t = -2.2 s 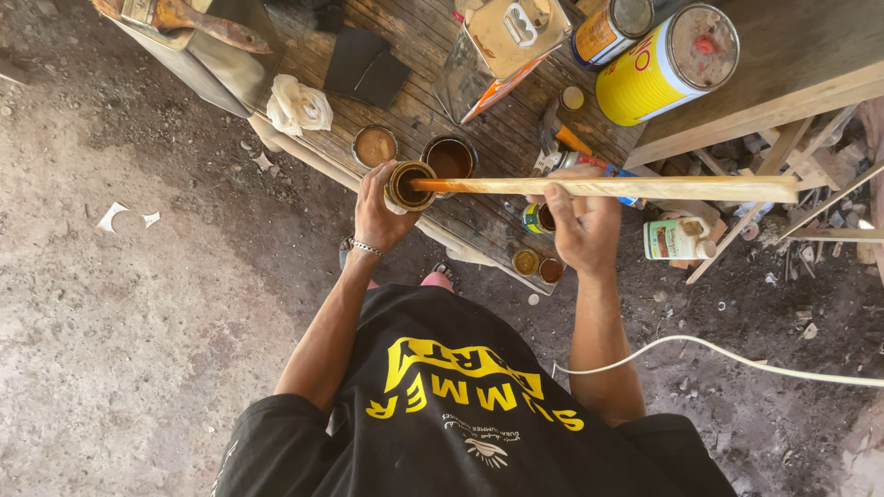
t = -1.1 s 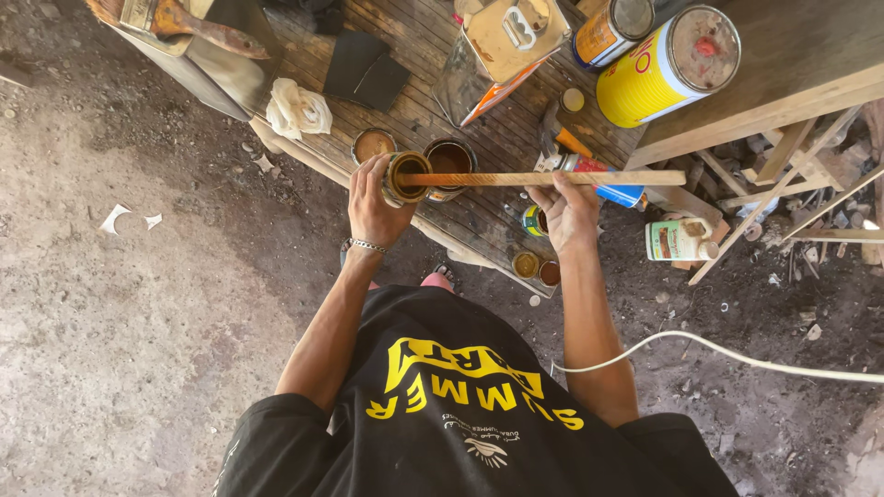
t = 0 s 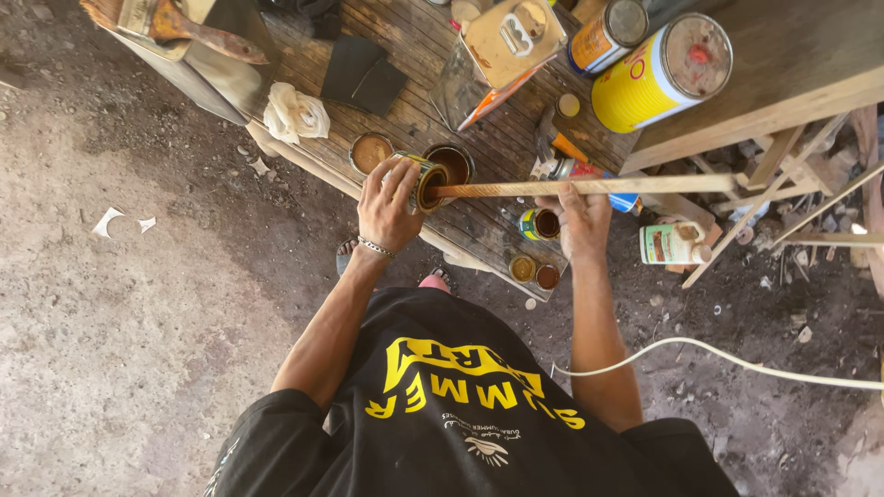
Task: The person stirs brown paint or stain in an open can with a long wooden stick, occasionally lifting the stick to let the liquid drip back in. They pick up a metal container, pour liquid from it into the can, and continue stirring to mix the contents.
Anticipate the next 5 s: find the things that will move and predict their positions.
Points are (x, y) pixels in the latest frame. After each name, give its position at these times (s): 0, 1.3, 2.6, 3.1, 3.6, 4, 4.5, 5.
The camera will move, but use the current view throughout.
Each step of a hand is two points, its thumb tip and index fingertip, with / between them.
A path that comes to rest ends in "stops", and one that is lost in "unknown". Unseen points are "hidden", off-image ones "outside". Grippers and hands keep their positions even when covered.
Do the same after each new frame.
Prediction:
long wooden stirring stick: (580, 186) (560, 191) (516, 153) (515, 139) (521, 143) (516, 137) (516, 144) (543, 136)
small yellow-labelled paint can: (420, 185) (410, 170) (415, 234) (443, 243) (484, 226) stops
left hand: (422, 199)/(417, 164) (430, 188)/(393, 151) (432, 253)/(409, 218) (458, 262)/(449, 221) (503, 238)/(494, 198) (496, 245)/(490, 200) (373, 297)/(362, 289) (354, 419)/(369, 424)
right hand: (566, 184)/(562, 181) (598, 191)/(595, 179) (491, 161)/(496, 157) (483, 157)/(485, 152) (482, 154)/(487, 150) (483, 151)/(490, 146) (485, 155)/(490, 154) (510, 145)/(511, 143)

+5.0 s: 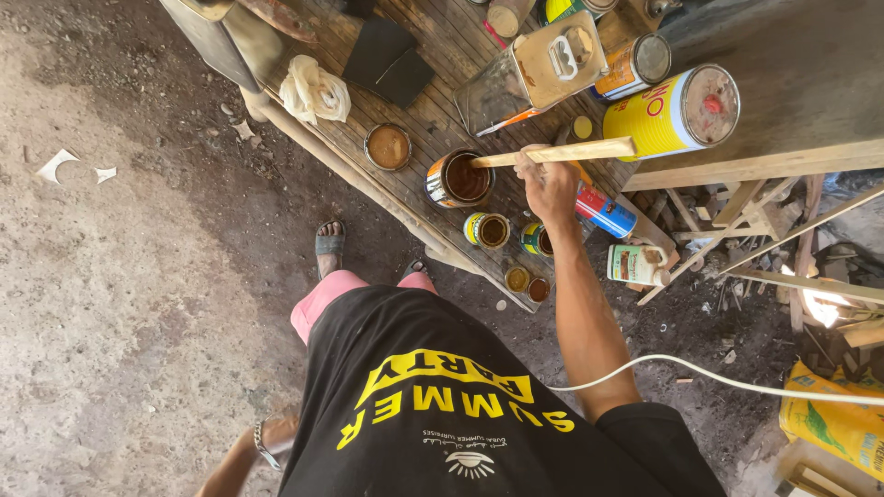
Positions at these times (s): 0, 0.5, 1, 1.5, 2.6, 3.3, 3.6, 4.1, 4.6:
long wooden stirring stick: (552, 153) (677, 163) (656, 169) (547, 156) (539, 154) (567, 188) (614, 176) (724, 191) (752, 183)
open orange-and-white can of brown stain: (460, 179) (460, 179) (460, 179) (460, 179) (460, 179) (474, 181) (482, 181) (504, 178) (510, 177)
left hand: (319, 406)/(332, 411) (337, 417)/(348, 418) (344, 418)/(355, 416) (342, 420)/(354, 415) (332, 280)/(317, 263) (482, 217)/(462, 150) (487, 217)/(464, 152) (514, 212)/(478, 147) (521, 214)/(486, 145)
right hand: (519, 156)/(520, 154) (646, 155)/(642, 155) (652, 164)/(648, 160) (513, 162)/(519, 162) (507, 160)/(513, 151) (524, 184)/(529, 172) (590, 174)/(583, 175) (787, 201)/(778, 177) (823, 191)/(806, 186)

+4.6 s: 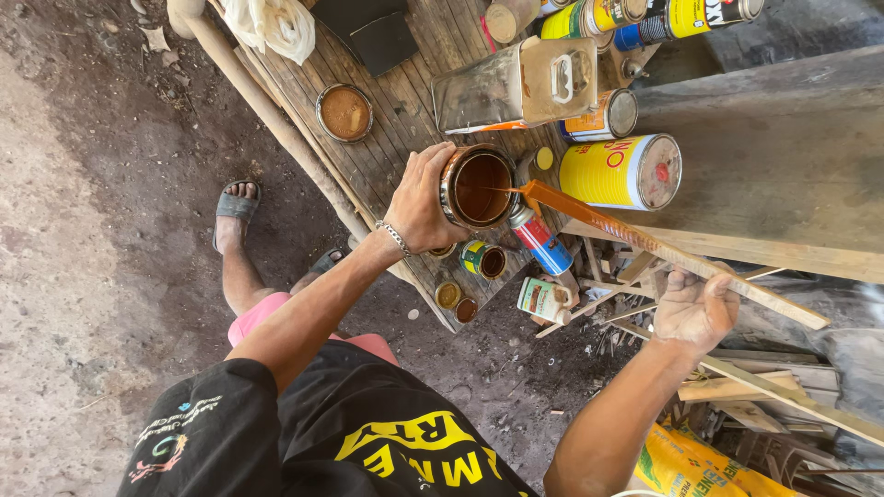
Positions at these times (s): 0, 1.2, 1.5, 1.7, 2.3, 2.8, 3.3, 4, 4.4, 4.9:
long wooden stirring stick: (673, 254) (506, 185) (500, 180) (506, 193) (516, 193) (537, 195) (570, 206) (644, 246) (648, 252) (650, 253)
open orange-and-white can of brown stain: (475, 186) (417, 181) (417, 179) (420, 178) (422, 177) (433, 179) (437, 181) (478, 178) (480, 183) (476, 185)
left hand: (466, 228)/(450, 146) (423, 217)/(401, 145) (420, 215)/(401, 138) (423, 214)/(403, 139) (423, 213)/(406, 139) (429, 212)/(424, 141) (425, 214)/(425, 145) (468, 216)/(453, 139) (467, 223)/(457, 145) (467, 224)/(452, 148)
right hand: (726, 277)/(713, 268) (458, 193)/(461, 184) (455, 189)/(457, 182) (466, 189)/(469, 186) (475, 186)/(478, 182) (493, 190)/(498, 179) (533, 198)/(528, 196) (696, 265)/(687, 245) (702, 271)/(687, 258) (694, 266)/(682, 258)

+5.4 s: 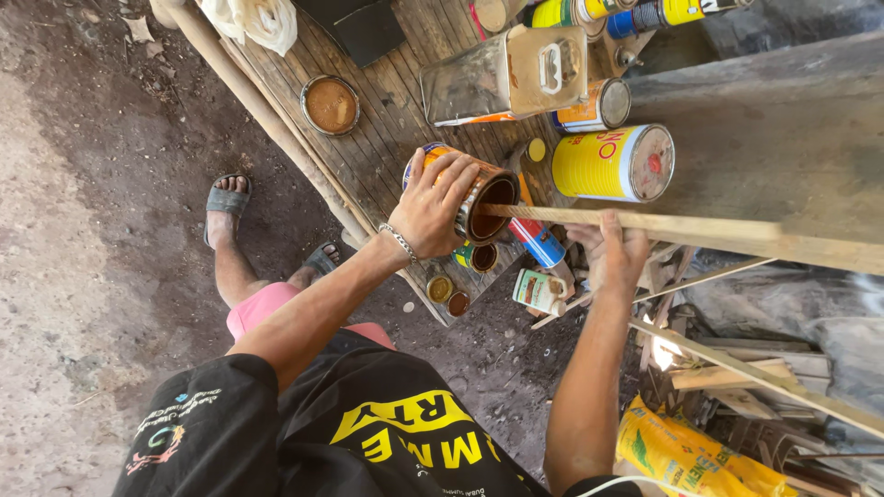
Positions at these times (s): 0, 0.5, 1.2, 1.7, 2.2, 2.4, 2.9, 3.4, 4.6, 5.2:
long wooden stirring stick: (628, 220) (675, 255) (666, 251) (497, 176) (516, 170) stops
open orange-and-white can of brown stain: (467, 192) (494, 197) (474, 189) (413, 165) (401, 171) stops
left hand: (464, 235)/(475, 163) (486, 237)/(478, 155) (475, 228)/(453, 147) (410, 199)/(388, 126) (444, 101)/(455, 58) (438, 142)/(449, 45) (437, 72)/(435, 60) (432, 65)/(430, 53) (421, 64)/(427, 54) (439, 107)/(460, 66)
right hand: (609, 212)/(605, 208) (737, 272)/(730, 254) (703, 260)/(703, 244) (445, 175)/(448, 173) (480, 230)/(479, 217) (540, 163)/(548, 155) (511, 132)/(515, 123) (502, 112)/(507, 101) (509, 121)/(510, 108) (511, 128)/(512, 118)

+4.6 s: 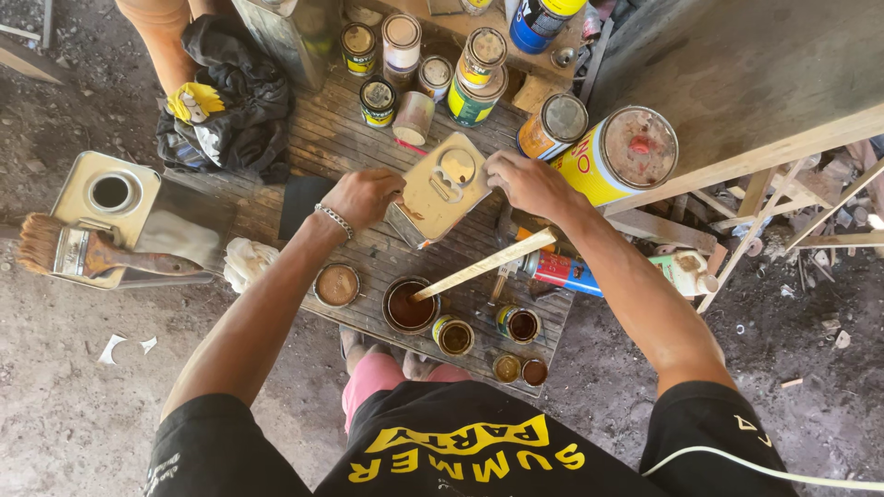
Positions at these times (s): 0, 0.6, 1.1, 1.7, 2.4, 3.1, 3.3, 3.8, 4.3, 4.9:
rectangular metal tin with handle and cap: (441, 191) (449, 189) (442, 186) (443, 192) (437, 215) (428, 209) (424, 210) (420, 208) (419, 205) (421, 212)
left hand: (399, 197)/(399, 187) (434, 213)/(429, 174) (480, 225)/(469, 151) (401, 197)/(397, 177) (402, 206)/(407, 204) (402, 193)/(397, 193) (388, 202)/(395, 177) (389, 208)/(384, 197) (395, 216)/(384, 208) (391, 207)/(384, 191)
right hand: (499, 181)/(492, 172) (504, 186)/(498, 178) (569, 126)/(564, 118) (509, 159)/(508, 145) (460, 257)/(417, 180) (448, 255)/(410, 173) (444, 250)/(406, 170) (434, 248)/(399, 168) (434, 250)/(397, 169) (433, 255)/(398, 172)

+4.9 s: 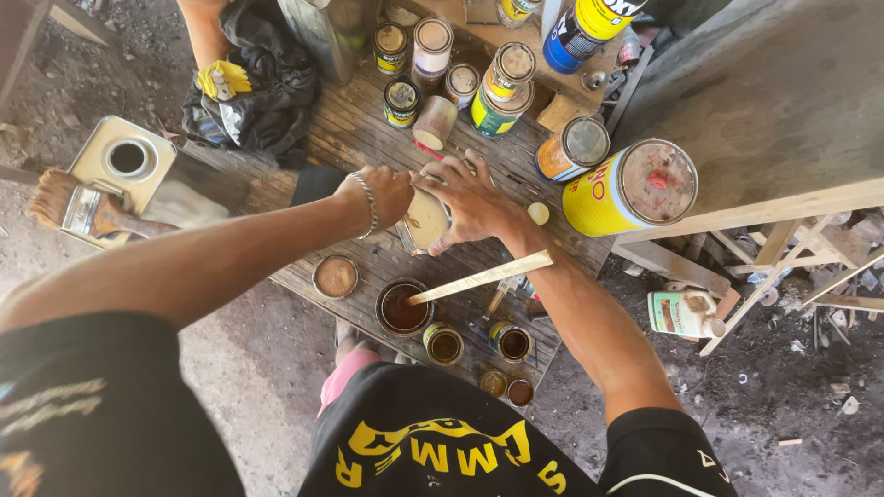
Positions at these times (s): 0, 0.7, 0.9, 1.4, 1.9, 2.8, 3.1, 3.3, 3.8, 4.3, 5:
rectangular metal tin with handle and cap: (430, 215) (432, 216) (429, 212) (446, 207) (447, 205) (448, 203) (445, 202) (442, 200) (447, 200) (458, 201) (459, 205)
left hand: (402, 206)/(397, 189) (460, 197)/(474, 185) (426, 75)/(404, 89) (448, 173)/(431, 125) (431, 261)/(388, 174) (433, 250)/(395, 172) (430, 245)/(401, 180) (425, 246)/(384, 169) (430, 244)/(389, 162) (438, 245)/(402, 167) (441, 246)/(404, 169)
right hand: (435, 259)/(412, 173) (432, 262)/(415, 182) (432, 261)/(415, 174) (517, 165)/(512, 162) (511, 211)/(527, 175) (504, 222)/(504, 217) (533, 214)/(535, 234) (536, 325)/(544, 327) (537, 352)/(546, 340) (526, 201)/(537, 188) (521, 219)/(520, 219)

